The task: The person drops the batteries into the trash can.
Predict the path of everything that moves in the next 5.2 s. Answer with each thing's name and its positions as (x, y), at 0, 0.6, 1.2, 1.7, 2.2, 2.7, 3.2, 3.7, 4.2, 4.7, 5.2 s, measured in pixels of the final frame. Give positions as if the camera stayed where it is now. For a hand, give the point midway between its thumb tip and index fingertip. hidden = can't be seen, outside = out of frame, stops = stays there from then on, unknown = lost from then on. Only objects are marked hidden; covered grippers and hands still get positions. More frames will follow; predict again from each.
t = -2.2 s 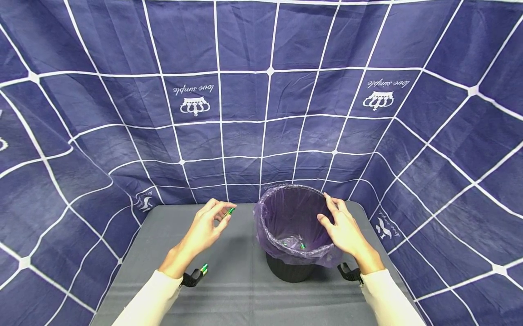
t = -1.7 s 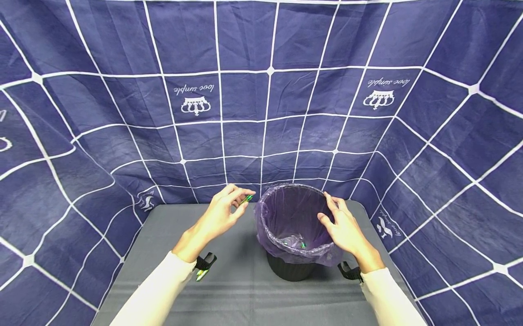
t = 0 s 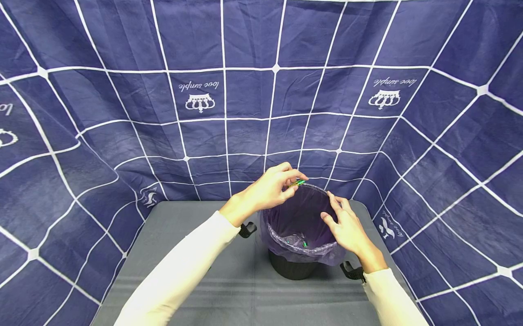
green and gold battery: (300, 182) (286, 236) stops
green and gold battery: (205, 270) (205, 270) (205, 270) (205, 270) (205, 270) (205, 270) (205, 270) (205, 270) (206, 262) (206, 261) (204, 258)
left hand: (300, 185) (294, 186) (273, 190) (253, 198) (236, 209) (220, 225) (210, 242) (206, 262) (202, 267) stops

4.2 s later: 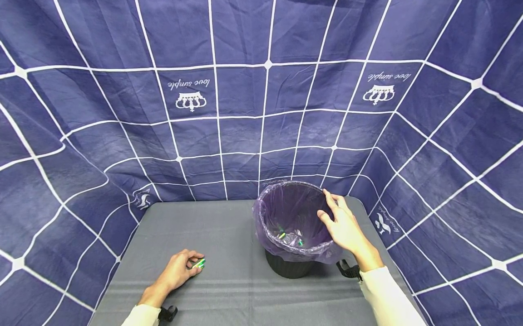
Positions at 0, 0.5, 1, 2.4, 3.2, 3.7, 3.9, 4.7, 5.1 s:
green and gold battery: (200, 266) (199, 265) (198, 263) (206, 239) (219, 226) (230, 216) (234, 212) (251, 192) (262, 181)
left hand: (198, 269) (195, 270) (195, 270) (206, 243) (220, 229) (231, 219) (235, 215) (252, 194) (264, 184)

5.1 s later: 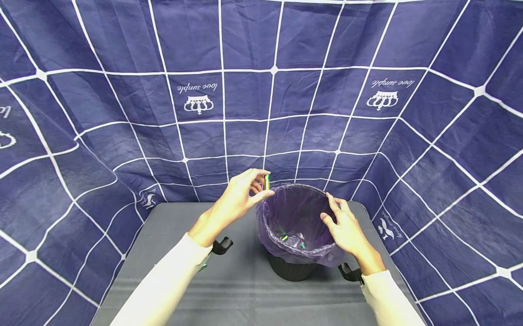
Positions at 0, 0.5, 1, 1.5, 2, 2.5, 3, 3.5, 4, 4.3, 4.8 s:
green and gold battery: (267, 182) (282, 176) (292, 175) (287, 242) stops
left hand: (268, 185) (283, 180) (294, 179) (289, 181) (276, 185) (258, 193) (238, 203) (224, 221) (212, 240) (207, 251) (202, 268)

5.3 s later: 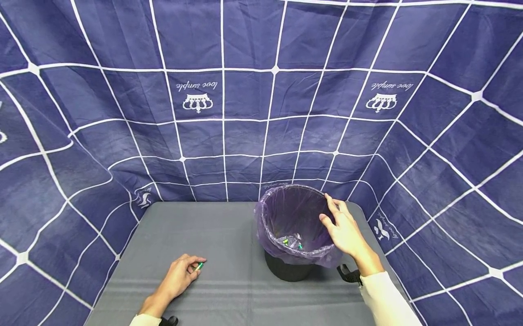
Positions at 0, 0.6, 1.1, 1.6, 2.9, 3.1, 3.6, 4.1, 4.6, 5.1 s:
green and gold battery: (199, 267) (198, 267) (199, 264) (203, 247) (243, 192) (256, 187) (281, 182) (293, 180) (283, 239) hidden
left hand: (197, 272) (196, 273) (197, 269) (201, 251) (242, 193) (255, 189) (281, 183) (293, 181) (291, 182) (282, 185)

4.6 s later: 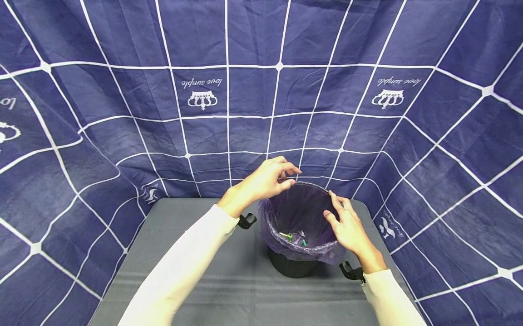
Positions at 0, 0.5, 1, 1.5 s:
left hand: (294, 178) (285, 182) (268, 187) (247, 197)

